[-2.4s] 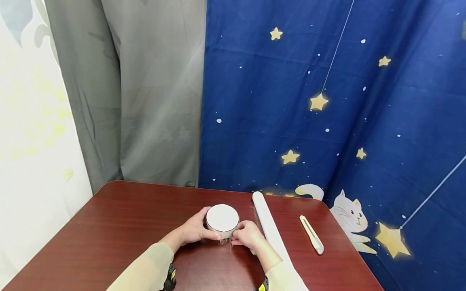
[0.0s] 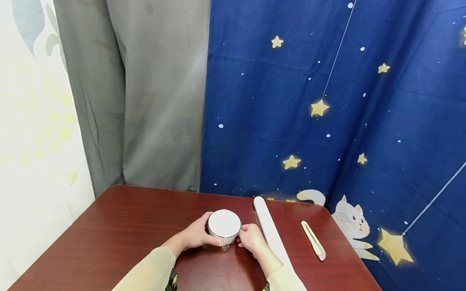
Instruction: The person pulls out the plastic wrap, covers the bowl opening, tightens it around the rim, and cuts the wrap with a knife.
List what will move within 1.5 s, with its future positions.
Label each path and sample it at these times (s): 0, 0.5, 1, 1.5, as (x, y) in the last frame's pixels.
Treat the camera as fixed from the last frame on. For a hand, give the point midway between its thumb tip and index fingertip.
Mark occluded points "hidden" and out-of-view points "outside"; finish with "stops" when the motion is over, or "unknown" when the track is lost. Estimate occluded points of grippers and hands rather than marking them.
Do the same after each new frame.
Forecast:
right hand: (233, 234) (237, 236) (224, 244) (228, 242)

